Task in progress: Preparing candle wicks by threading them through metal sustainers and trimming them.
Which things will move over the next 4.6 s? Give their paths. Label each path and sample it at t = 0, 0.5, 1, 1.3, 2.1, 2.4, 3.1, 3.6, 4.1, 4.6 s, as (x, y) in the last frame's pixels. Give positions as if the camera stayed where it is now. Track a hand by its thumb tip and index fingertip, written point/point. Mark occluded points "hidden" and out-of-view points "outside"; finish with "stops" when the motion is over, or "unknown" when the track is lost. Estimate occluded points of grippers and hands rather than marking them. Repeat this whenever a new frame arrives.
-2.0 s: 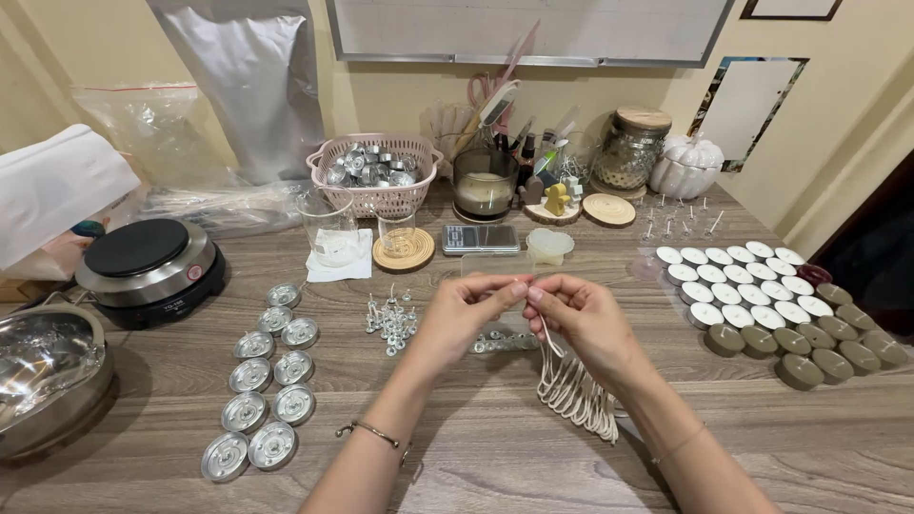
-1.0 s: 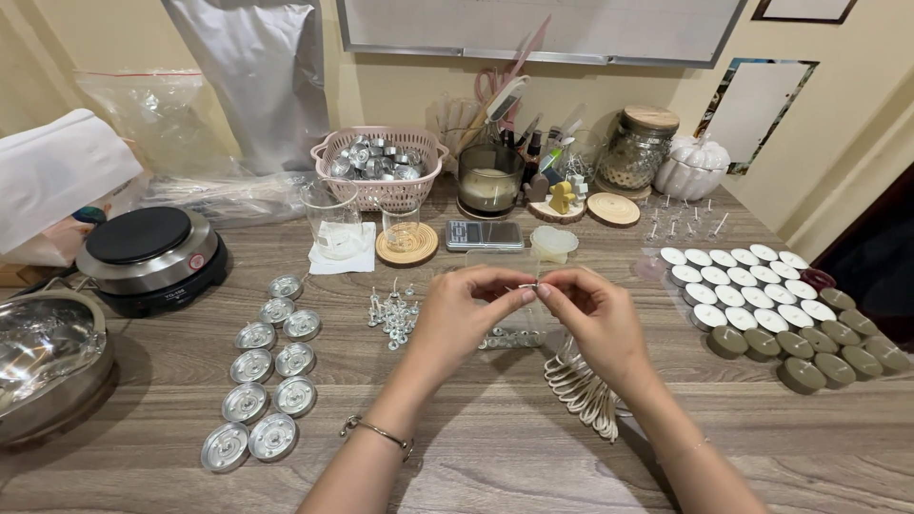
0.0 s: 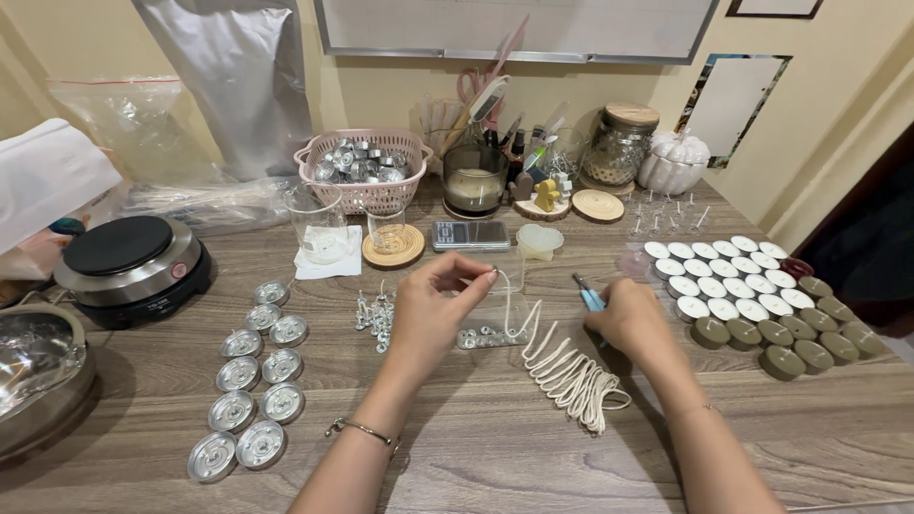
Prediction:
light blue handled cutters: (590, 297) (557, 296) (525, 305) (525, 308) (515, 311) (567, 277) (574, 296) (593, 310) stops
small metal wick sustainer: (496, 271) (488, 268) (489, 260) (495, 263) (486, 254) (444, 270) (361, 301) hidden hidden hidden
left hand: (491, 278)/(490, 281) (485, 274)/(482, 276) (480, 267)/(475, 269) (487, 273)/(483, 270) (480, 261)/(481, 260) (379, 283)/(373, 284) (354, 309)/(351, 295) (475, 329)/(463, 323) (468, 335)/(455, 328) (489, 341)/(485, 336)
right hand: (590, 321)/(599, 315) (564, 314)/(526, 305) (534, 309)/(500, 327) (526, 316)/(498, 319) (511, 318)/(487, 304) (563, 297)/(574, 269) (584, 307)/(577, 286) (501, 341)/(501, 323) (518, 300)/(518, 299) (521, 296)/(511, 298)

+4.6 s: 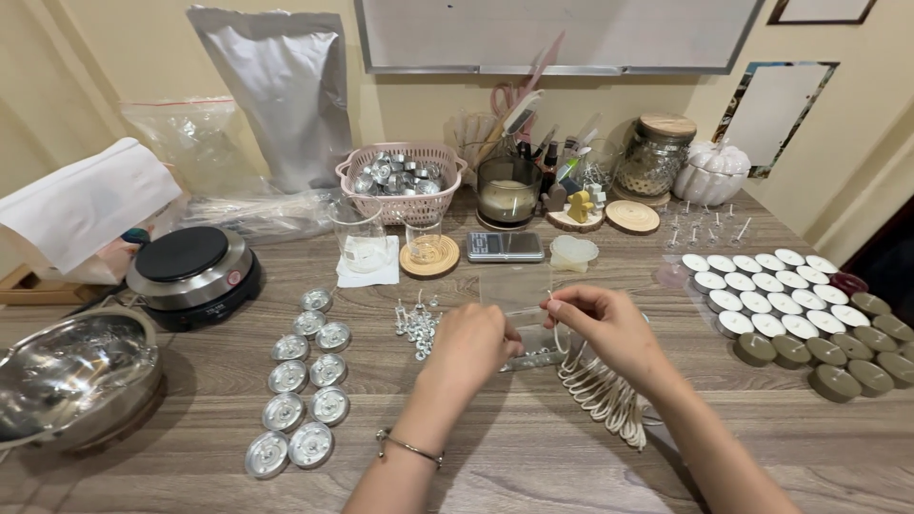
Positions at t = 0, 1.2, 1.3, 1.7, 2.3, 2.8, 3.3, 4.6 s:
white wick cord bundle: (600, 391) (595, 402) (591, 399) (582, 395) (583, 396) (585, 397) (586, 401) (589, 407)
clear plastic hinged box of sustainers: (526, 321) (505, 345) stops
left hand: (519, 347)/(515, 343) (506, 285)/(509, 276) (509, 281)/(513, 275) (516, 282)/(514, 270) (510, 283)/(513, 267) (512, 283)/(524, 275) stops
right hand: (553, 304)/(543, 305) (533, 288)/(528, 284) (531, 288)/(525, 282) (532, 291)/(523, 283) (539, 287)/(523, 286) (531, 292)/(530, 288) (534, 291)/(528, 282) (531, 296)/(521, 288)

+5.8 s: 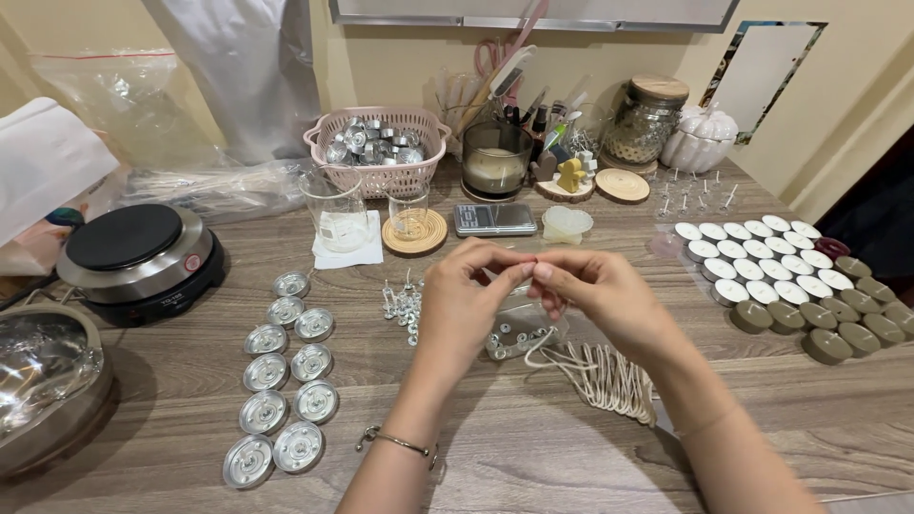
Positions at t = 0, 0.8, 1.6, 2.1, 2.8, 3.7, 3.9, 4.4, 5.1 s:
light blue handled cutters: hidden hidden (622, 297) (611, 284) (567, 250) (567, 250) (574, 249) (550, 292) (546, 293)
small metal wick sustainer: (536, 264) (537, 263) (530, 258) (532, 257) (545, 269) (545, 273) (548, 271) (514, 242) (516, 242)
left hand: (528, 268)/(529, 260) (527, 266)/(528, 262) (525, 265)/(527, 254) (521, 266)/(525, 255) (536, 275)/(538, 262) (544, 285)/(541, 267) (539, 279)/(535, 271) (506, 251)/(504, 243) (505, 249)/(506, 243)
right hand: (543, 267)/(524, 265) (550, 263)/(536, 270) (605, 265)/(605, 262) (617, 302)/(633, 293) (555, 263)/(553, 233) (550, 268)/(548, 235) (559, 263)/(557, 231) (549, 308)/(522, 316) (547, 305)/(518, 314)

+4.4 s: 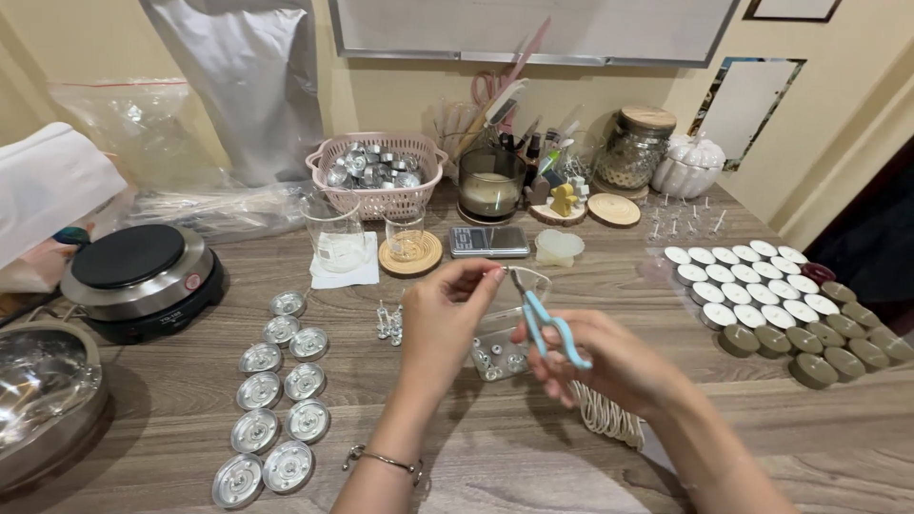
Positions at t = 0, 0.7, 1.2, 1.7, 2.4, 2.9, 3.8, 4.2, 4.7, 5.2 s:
white wick cord bundle: (607, 414) (604, 412) (603, 412) (605, 411) (596, 396) stops
light blue handled cutters: (543, 318) (541, 321) (540, 320) (537, 338) (582, 287) (622, 293) (613, 337) stops
left hand: (501, 277)/(499, 270) (500, 276)/(501, 269) (504, 280)/(507, 275) (500, 289)/(502, 284) (367, 332)/(363, 336) (375, 343)/(377, 340) (483, 326)/(488, 330) (488, 331)/(486, 331) (512, 292)/(516, 288) (505, 287)/(514, 279)
right hand: (542, 333)/(516, 341) (540, 331)/(512, 339) (548, 331)/(512, 338) (538, 349)/(513, 336) (567, 296)/(585, 268) (616, 306)/(626, 283) (619, 352)/(607, 338) (578, 310)/(563, 302) (537, 289)/(536, 290) (529, 288)/(530, 284)

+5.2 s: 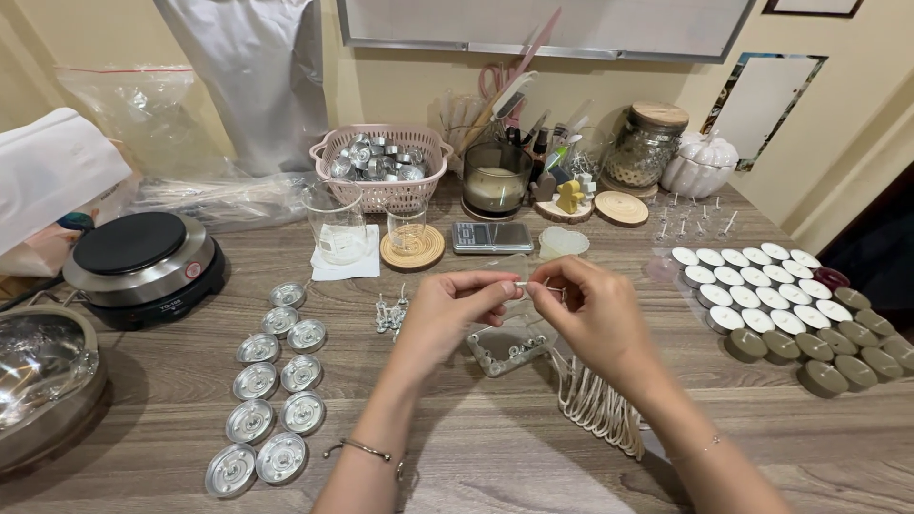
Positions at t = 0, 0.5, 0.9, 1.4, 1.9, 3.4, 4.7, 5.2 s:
left hand: (507, 287)/(517, 279) (505, 290)/(513, 278) (492, 338)/(491, 340) (499, 337)/(509, 340) (509, 276)/(516, 272) (515, 283)/(527, 270) (513, 276)/(504, 247) (519, 281)/(504, 246)
right hand: (532, 289)/(533, 284) (530, 292)/(530, 287) (560, 271)/(560, 269) (551, 282)/(549, 279) (539, 281)/(538, 277) (530, 286)/(526, 280) stops

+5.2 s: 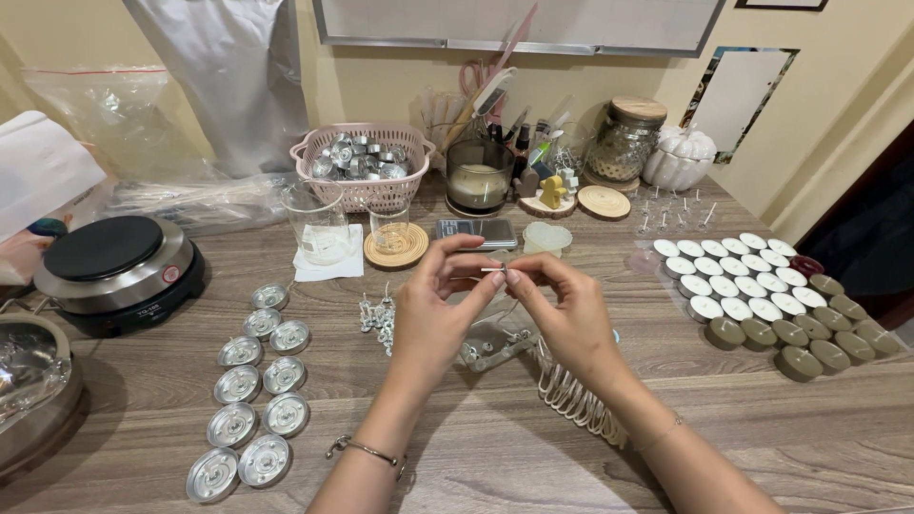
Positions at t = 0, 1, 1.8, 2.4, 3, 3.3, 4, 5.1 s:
light blue handled cutters: (600, 327) (580, 318) (578, 327) (575, 298) (507, 308) (508, 307) (509, 314) (576, 331)
small metal wick sustainer: (504, 270) (488, 261) (469, 249) (470, 251) (479, 250) (482, 253) (476, 256) hidden
left hand: (497, 277)/(482, 243) (480, 266)/(463, 233) (461, 258)/(448, 231) (464, 260)/(451, 239) (470, 259)/(448, 243) (471, 260)/(449, 244) (471, 263)/(450, 245) (386, 301)/(379, 273)
right hand: (510, 278)/(503, 270) (592, 333)/(597, 314) (592, 341)/(593, 320) (545, 301)/(531, 303) (512, 321)/(477, 318) (513, 320)/(477, 310) (509, 317)/(479, 310) (533, 294)/(526, 270)

